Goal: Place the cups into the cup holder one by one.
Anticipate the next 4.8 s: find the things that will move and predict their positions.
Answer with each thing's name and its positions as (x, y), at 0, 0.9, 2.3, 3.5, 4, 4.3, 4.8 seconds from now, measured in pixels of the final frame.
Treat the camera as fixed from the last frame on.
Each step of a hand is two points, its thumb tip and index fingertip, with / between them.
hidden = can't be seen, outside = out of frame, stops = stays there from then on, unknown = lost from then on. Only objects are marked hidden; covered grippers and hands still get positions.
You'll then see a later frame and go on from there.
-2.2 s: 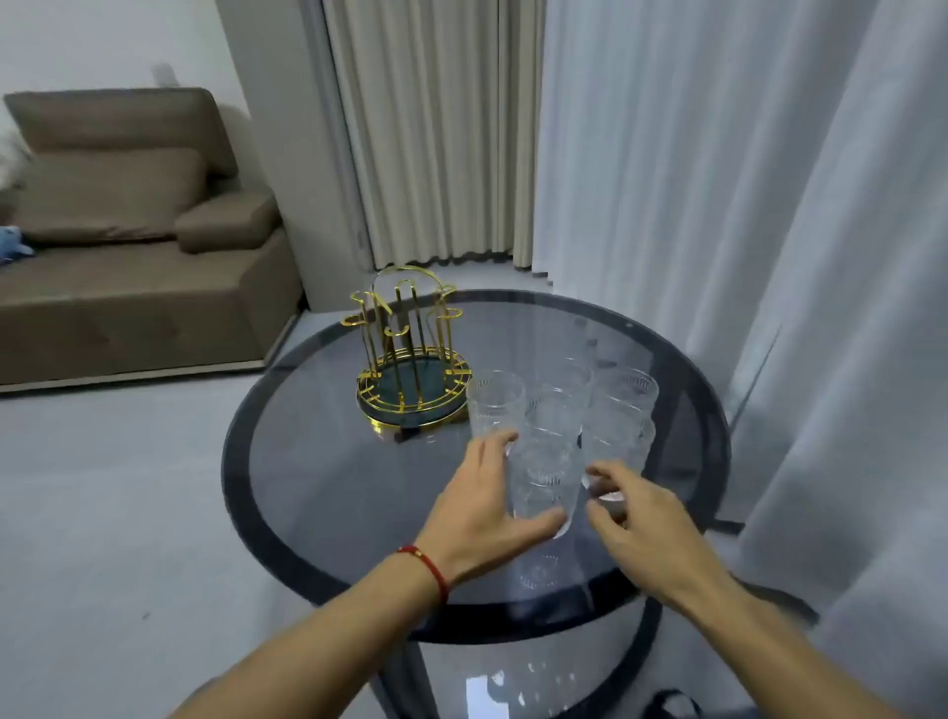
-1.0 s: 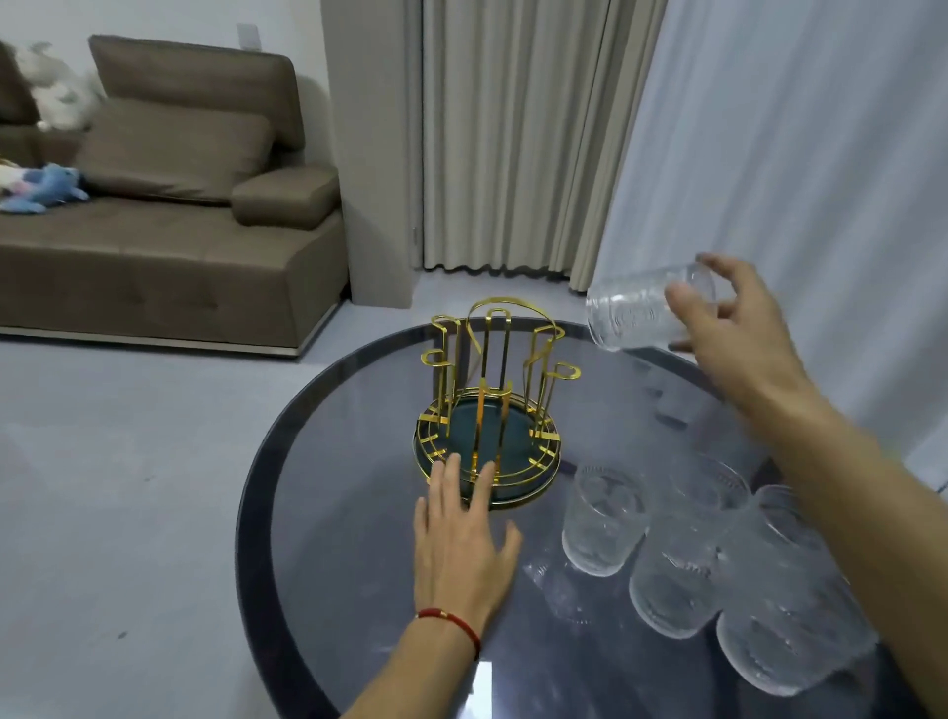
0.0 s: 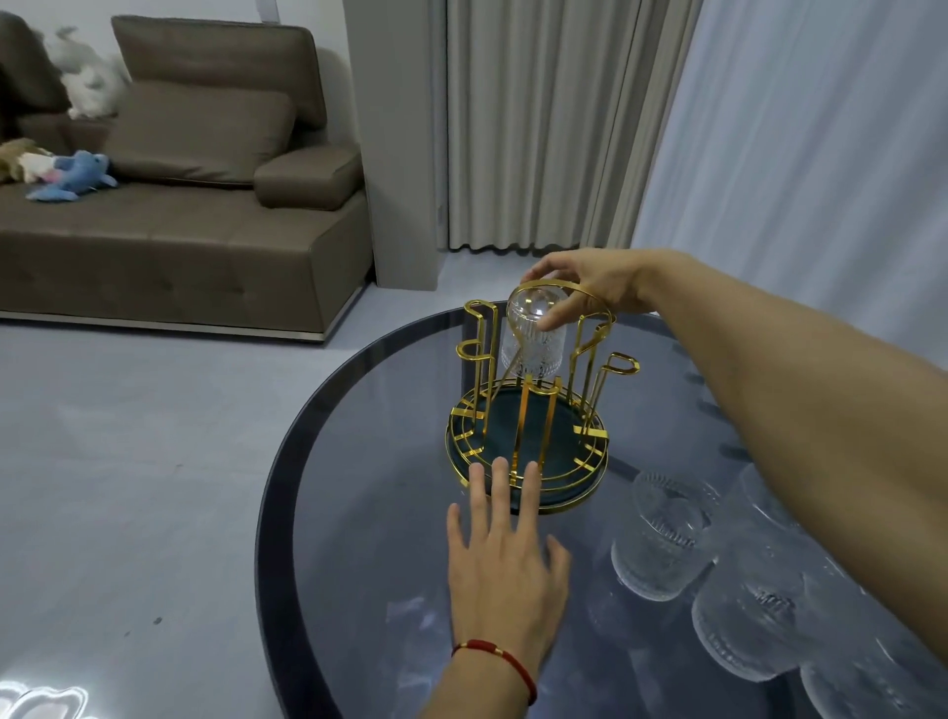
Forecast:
clear ribbed glass cup: (662, 537) (657, 535) (495, 239) (479, 343) stops
clear ribbed glass cup: (752, 612) (752, 612) (752, 612) (752, 612) (752, 612) (765, 623) (692, 589)
left hand: (551, 528)/(529, 459) (645, 539)/(599, 463) (561, 548)/(534, 469) (550, 551)/(533, 474) (675, 591)/(661, 508) (778, 613)/(718, 524) (749, 608)/(698, 525)
right hand: (540, 326)/(526, 282) (641, 563)/(673, 466) (490, 202)/(528, 165) (549, 312)/(542, 263) (756, 605)/(818, 542) (742, 610)/(818, 529) (670, 658)/(693, 518)

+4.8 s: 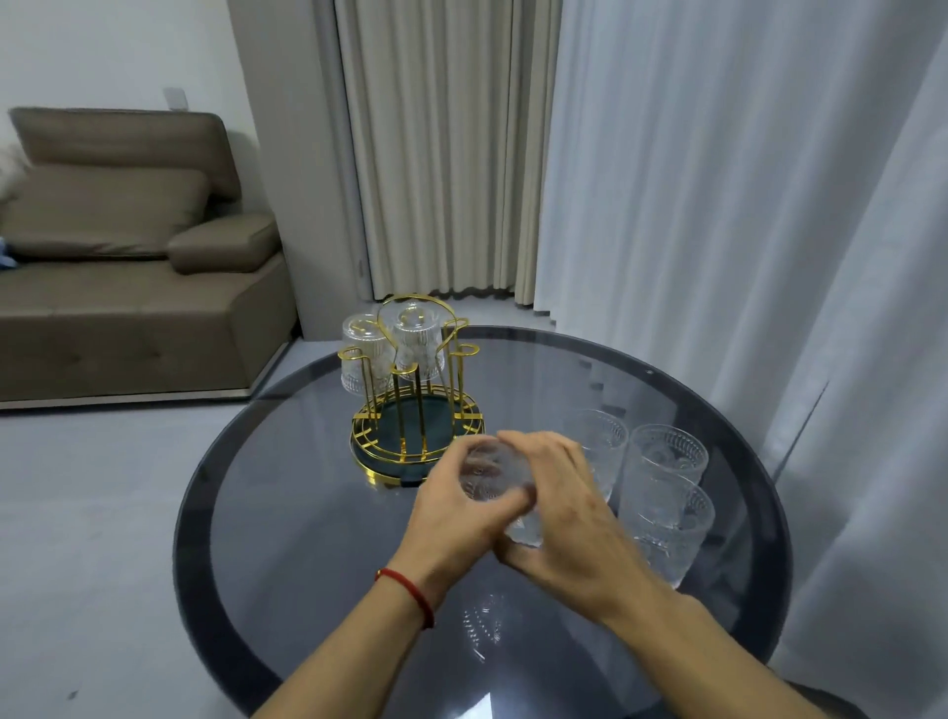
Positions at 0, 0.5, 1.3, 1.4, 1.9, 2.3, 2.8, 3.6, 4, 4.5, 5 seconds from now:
clear ribbed glass cup: (501, 486) (477, 460) (490, 297) (484, 294) (462, 326) (456, 350) stops
clear ribbed glass cup: (665, 531) (665, 531) (665, 531) (665, 531) (665, 531) (665, 531) (665, 531) (673, 506) (548, 492) (512, 449) (385, 312)
left hand: (533, 488)/(506, 445) (418, 434)/(443, 456) (446, 497)/(422, 444) (443, 495)/(420, 443) (448, 498)/(425, 443) (450, 497)/(427, 443) (466, 492)/(438, 433) (594, 530)/(559, 460) (585, 507)/(543, 444) (431, 441)/(448, 457) (454, 502)/(425, 449)
right hand: (490, 537)/(498, 439) (484, 446)/(511, 407) (492, 264)/(529, 249) (484, 265)/(521, 247) (452, 321)/(467, 278) (453, 351)/(451, 308) (550, 349)/(538, 332) (630, 500)/(695, 449) (524, 548)/(551, 429) (530, 423)/(541, 403) (372, 285)/(409, 244)

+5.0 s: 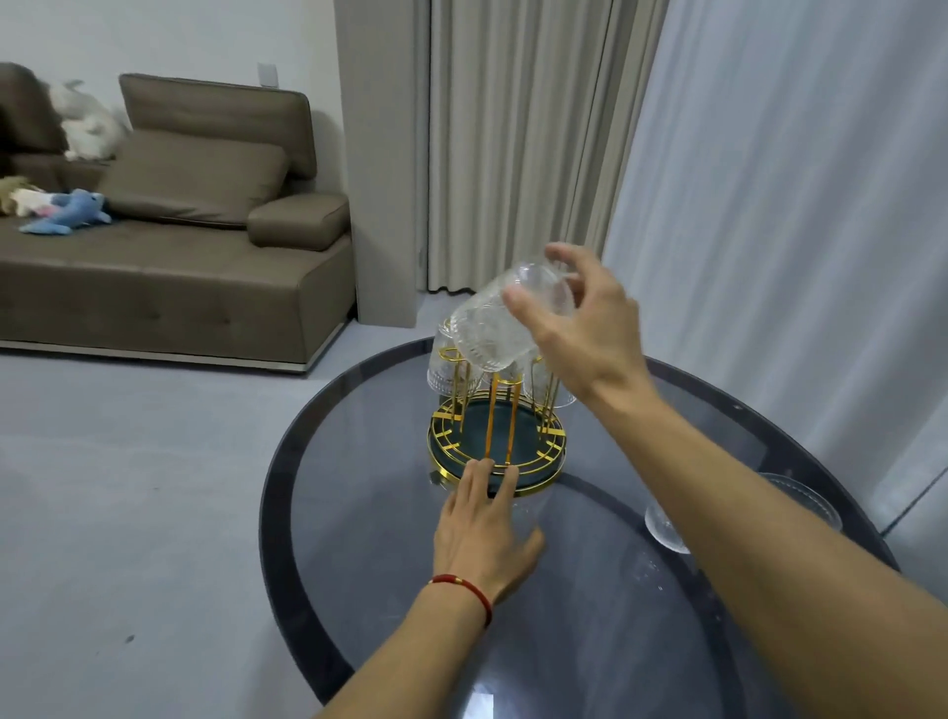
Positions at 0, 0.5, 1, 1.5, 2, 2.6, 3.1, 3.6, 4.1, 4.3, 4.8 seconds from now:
clear ribbed glass cup: (508, 317) (454, 374) (448, 390) stops
clear ribbed glass cup: (800, 508) (800, 508) (800, 508) (800, 508) (778, 533) (662, 509) (633, 387) (567, 378) (555, 397) (554, 398) (565, 404)
left hand: (540, 522)/(511, 461) (535, 523)/(510, 458) (533, 521)/(514, 462) (589, 515)/(598, 487) (632, 540)/(654, 543) (663, 489)/(624, 443) (544, 520)/(537, 460) (542, 529)/(525, 455) (537, 527)/(519, 452) (539, 528)/(521, 453) (567, 511)/(573, 468)
right hand: (508, 289)/(544, 249) (436, 342)/(475, 320) (436, 367)/(471, 341) (721, 501)/(747, 449) (740, 548)/(806, 522) (632, 557)/(665, 449) (635, 377)/(682, 337) (551, 359)/(598, 320) (522, 384)/(570, 338) (520, 393)/(570, 339) (666, 498)/(761, 452)

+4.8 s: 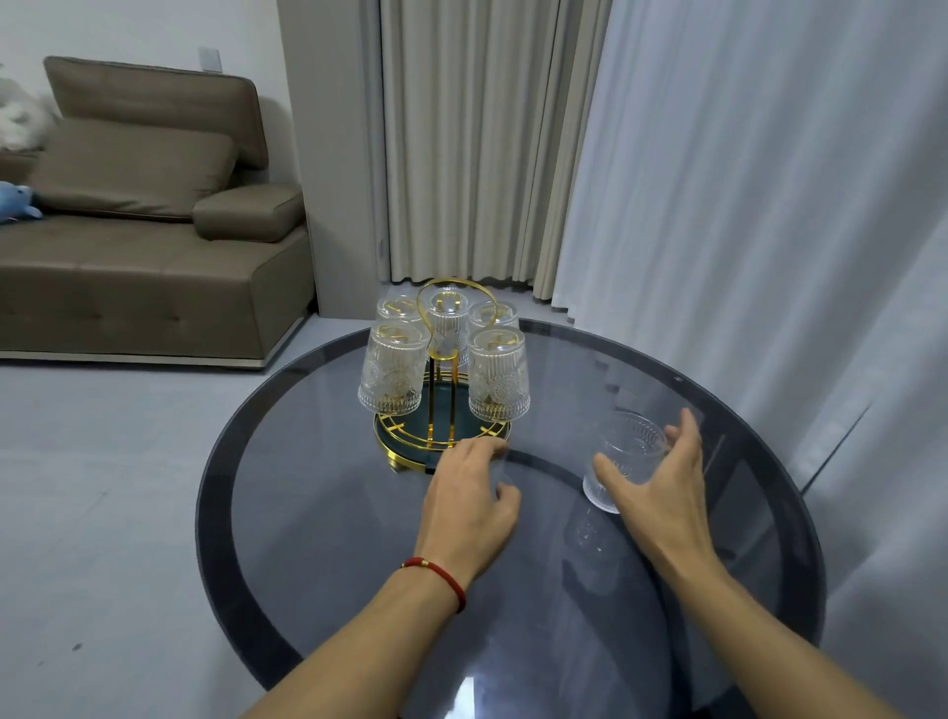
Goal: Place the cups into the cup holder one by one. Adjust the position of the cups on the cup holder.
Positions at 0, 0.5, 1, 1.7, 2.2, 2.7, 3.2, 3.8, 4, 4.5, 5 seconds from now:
clear ribbed glass cup: (624, 464) (616, 467) (520, 474) (456, 336) (438, 385) (445, 396) stops
left hand: (502, 480)/(508, 439) (535, 482)/(534, 452) (511, 439)/(495, 428) (469, 495)/(472, 452) (471, 501)/(473, 468) (475, 499)/(475, 465) (492, 498)/(475, 441) stops
right hand: (597, 462)/(683, 414) (587, 483)/(628, 441) (549, 462)/(537, 449) (447, 322)/(464, 269) (420, 359)/(429, 324) (514, 345)/(517, 319) (485, 368)/(513, 324) (500, 373)/(513, 337) (502, 375)/(514, 339) (522, 371)/(515, 350) (531, 342)/(520, 319)

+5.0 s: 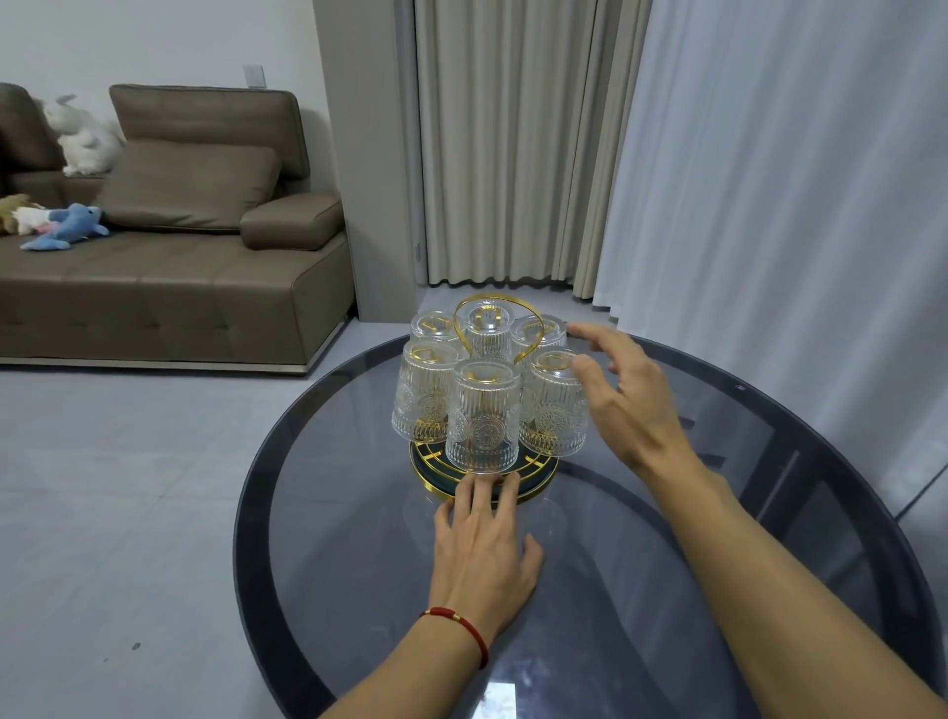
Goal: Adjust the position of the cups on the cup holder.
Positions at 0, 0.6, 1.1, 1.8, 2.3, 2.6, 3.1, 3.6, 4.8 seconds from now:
right hand: (576, 356)/(564, 330) (560, 284)/(525, 331) (562, 292)/(538, 325) (573, 294)/(551, 326) (497, 255)/(482, 308) (490, 245)/(483, 319) (480, 245)/(481, 311) (478, 249)/(483, 305) (430, 256)/(439, 325)

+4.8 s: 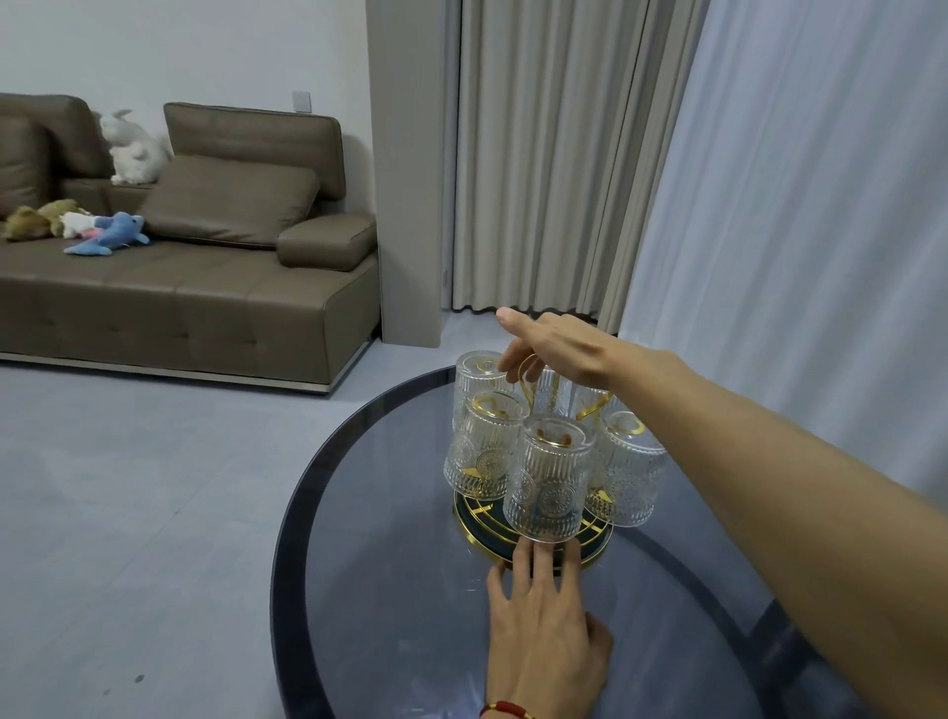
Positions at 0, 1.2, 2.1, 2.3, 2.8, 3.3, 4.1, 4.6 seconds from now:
left hand: (594, 626)/(573, 542) (592, 610)/(571, 534) stops
right hand: (502, 304)/(500, 373) (609, 399)/(605, 361) (614, 398)/(613, 359) (619, 399)/(617, 362) (618, 400)/(620, 363) (631, 393)/(629, 364) (468, 414)/(509, 397) (451, 423)/(499, 393)

